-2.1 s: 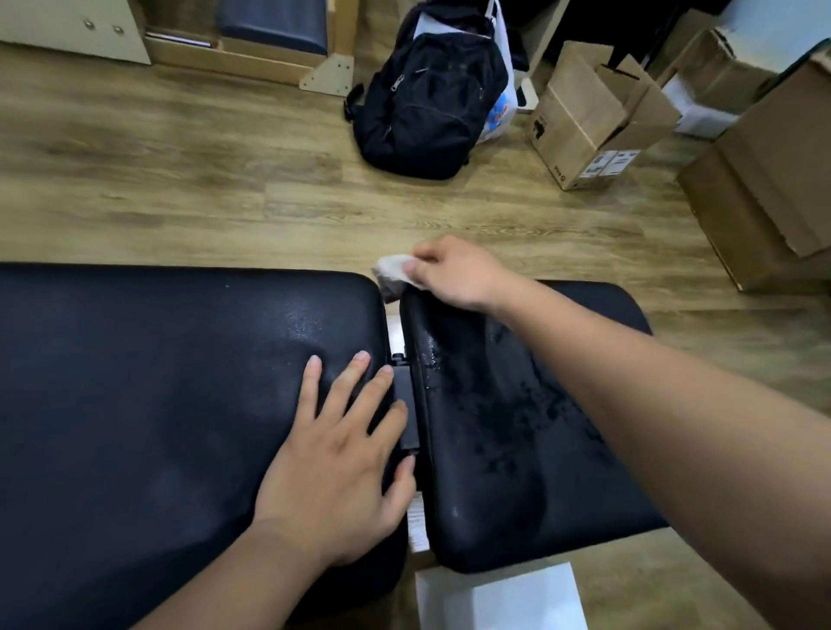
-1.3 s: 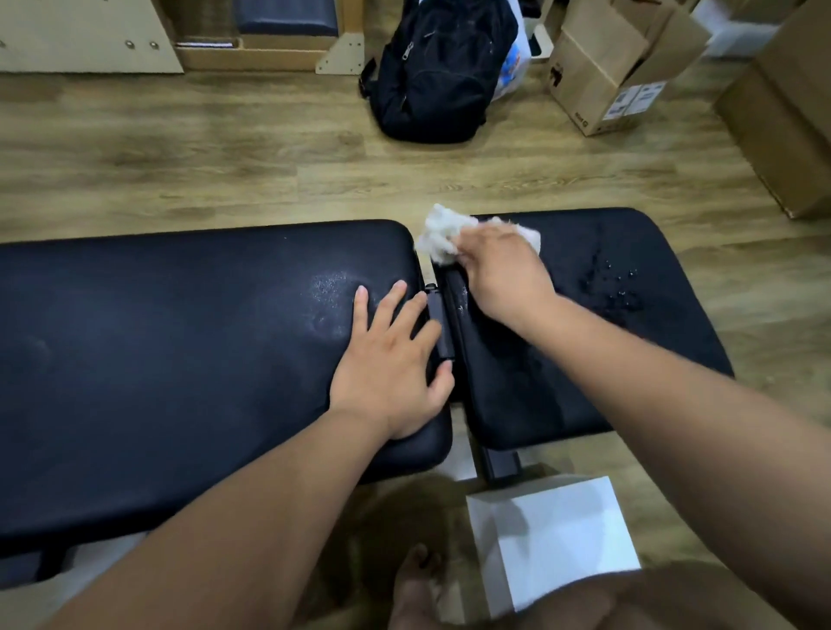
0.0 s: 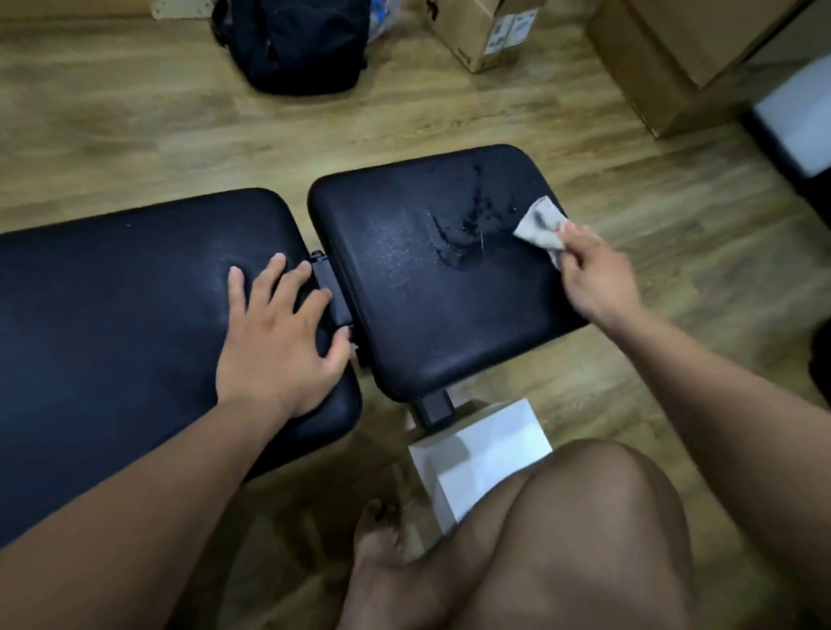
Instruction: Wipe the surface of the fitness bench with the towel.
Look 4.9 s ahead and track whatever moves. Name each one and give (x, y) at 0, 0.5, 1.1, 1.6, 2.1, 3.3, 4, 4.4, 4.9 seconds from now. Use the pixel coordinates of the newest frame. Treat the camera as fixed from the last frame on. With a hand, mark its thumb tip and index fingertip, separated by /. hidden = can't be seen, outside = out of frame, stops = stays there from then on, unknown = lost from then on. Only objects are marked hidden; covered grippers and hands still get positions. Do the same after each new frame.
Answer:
small white towel: (543, 227) (463, 267) (355, 264) (492, 164) (489, 145) (333, 186) (316, 201) (461, 241) (374, 322)
right hand: (557, 257)/(549, 240) (485, 298)/(469, 273) (331, 311)/(313, 277) (473, 180)/(474, 184) (500, 156)/(509, 155) (350, 219)/(337, 192) (343, 262)/(327, 235) (505, 278)/(487, 248) (387, 375)/(366, 334)

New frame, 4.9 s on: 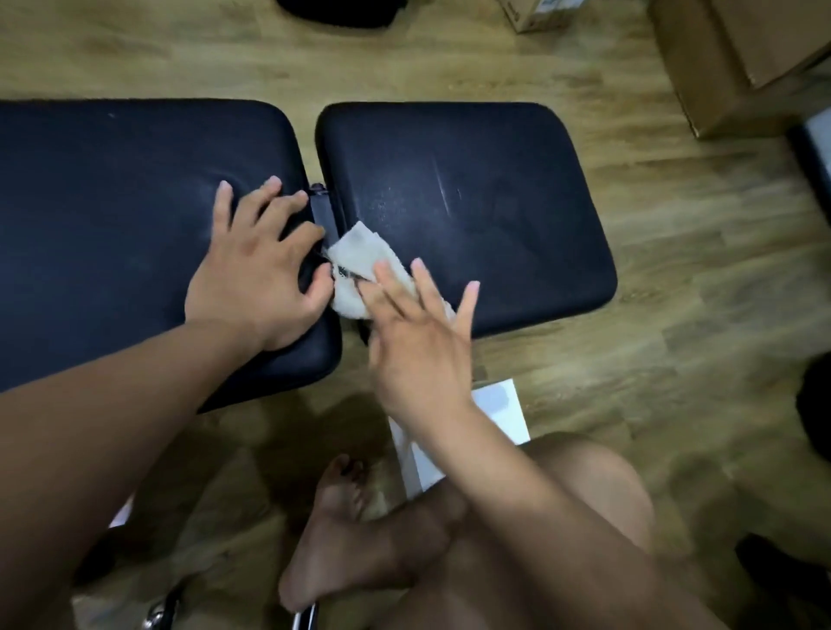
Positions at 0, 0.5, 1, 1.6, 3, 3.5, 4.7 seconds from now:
small white towel: (367, 269) (521, 230) (561, 176) (521, 157) (341, 240) (536, 202) (332, 112)
right hand: (372, 327)/(357, 280) (500, 284)/(497, 258) (576, 218)/(564, 193) (536, 191)/(533, 174) (353, 284)/(339, 256) (559, 233)/(548, 208) (349, 142)/(331, 126)

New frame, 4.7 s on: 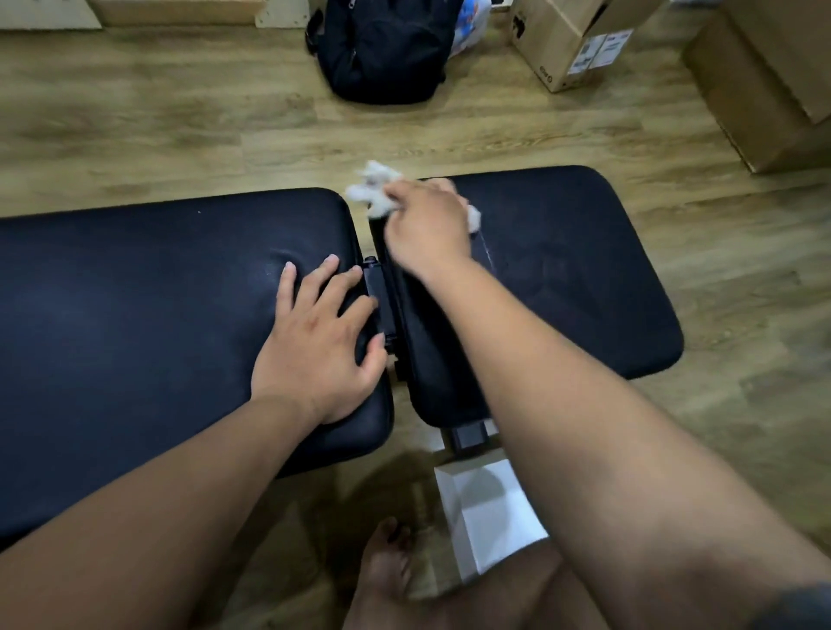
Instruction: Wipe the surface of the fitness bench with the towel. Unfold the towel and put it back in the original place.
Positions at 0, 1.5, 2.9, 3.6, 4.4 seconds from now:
small white towel: (384, 192) (466, 341) hidden outside hidden
right hand: (400, 218)/(383, 203) (461, 318)/(506, 334) unknown

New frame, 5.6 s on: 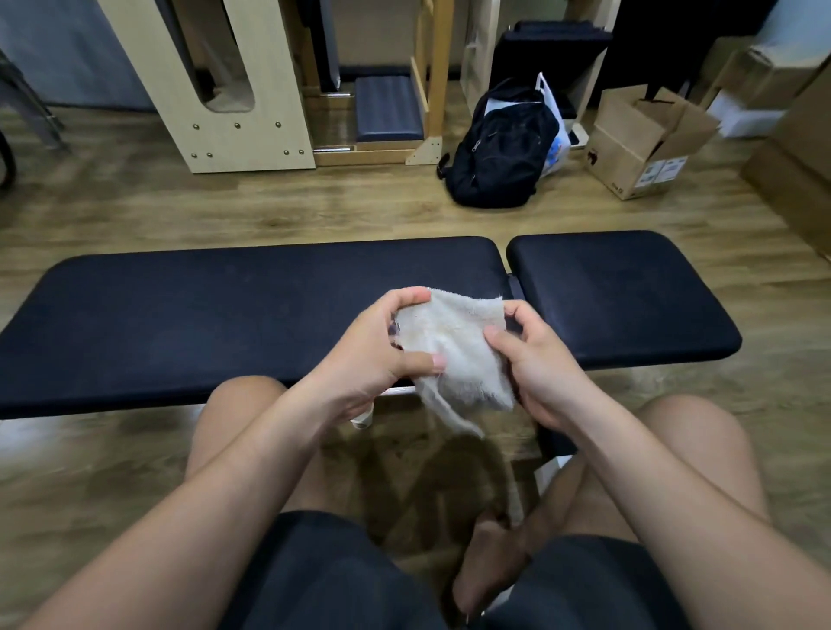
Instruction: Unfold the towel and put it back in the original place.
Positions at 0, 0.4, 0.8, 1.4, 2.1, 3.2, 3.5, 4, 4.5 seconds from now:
small white towel: (457, 351) (459, 364) (444, 358) (391, 333) (487, 251) (657, 339) (544, 396) (580, 324) (563, 342)
left hand: (439, 366)/(432, 300) (429, 391)/(427, 355) (422, 324)/(412, 333) (353, 352)/(336, 308) (355, 362)/(339, 312) (439, 375)/(449, 310) (440, 375)/(451, 307) (436, 375)/(451, 311) (543, 291)/(564, 333)
right hand: (484, 330)/(479, 316) (479, 374)/(490, 323) (472, 328)/(473, 333) (395, 347)/(400, 317) (508, 273)/(504, 266) (644, 367)/(642, 365) (562, 395)/(562, 399) (567, 341)/(562, 346) (606, 310)/(562, 319)

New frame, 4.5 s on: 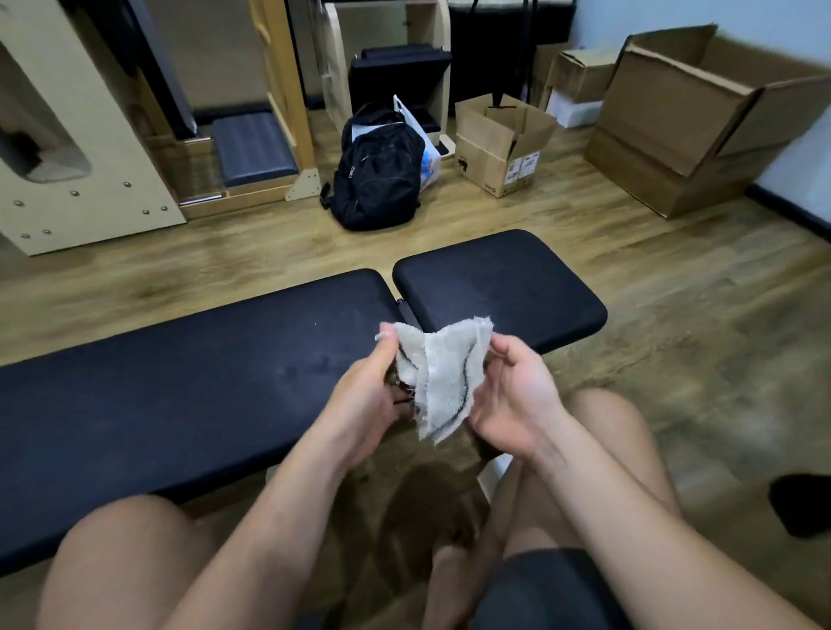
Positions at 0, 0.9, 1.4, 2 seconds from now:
small white towel: (441, 373) (600, 425) (575, 453) (623, 479)
left hand: (407, 330)/(441, 363) (628, 387)/(627, 389) (592, 435)/(549, 383) (615, 456)/(599, 457)
right hand: (470, 333)/(439, 346) (635, 388)/(603, 362) (599, 426)/(604, 400) (640, 485)/(647, 484)

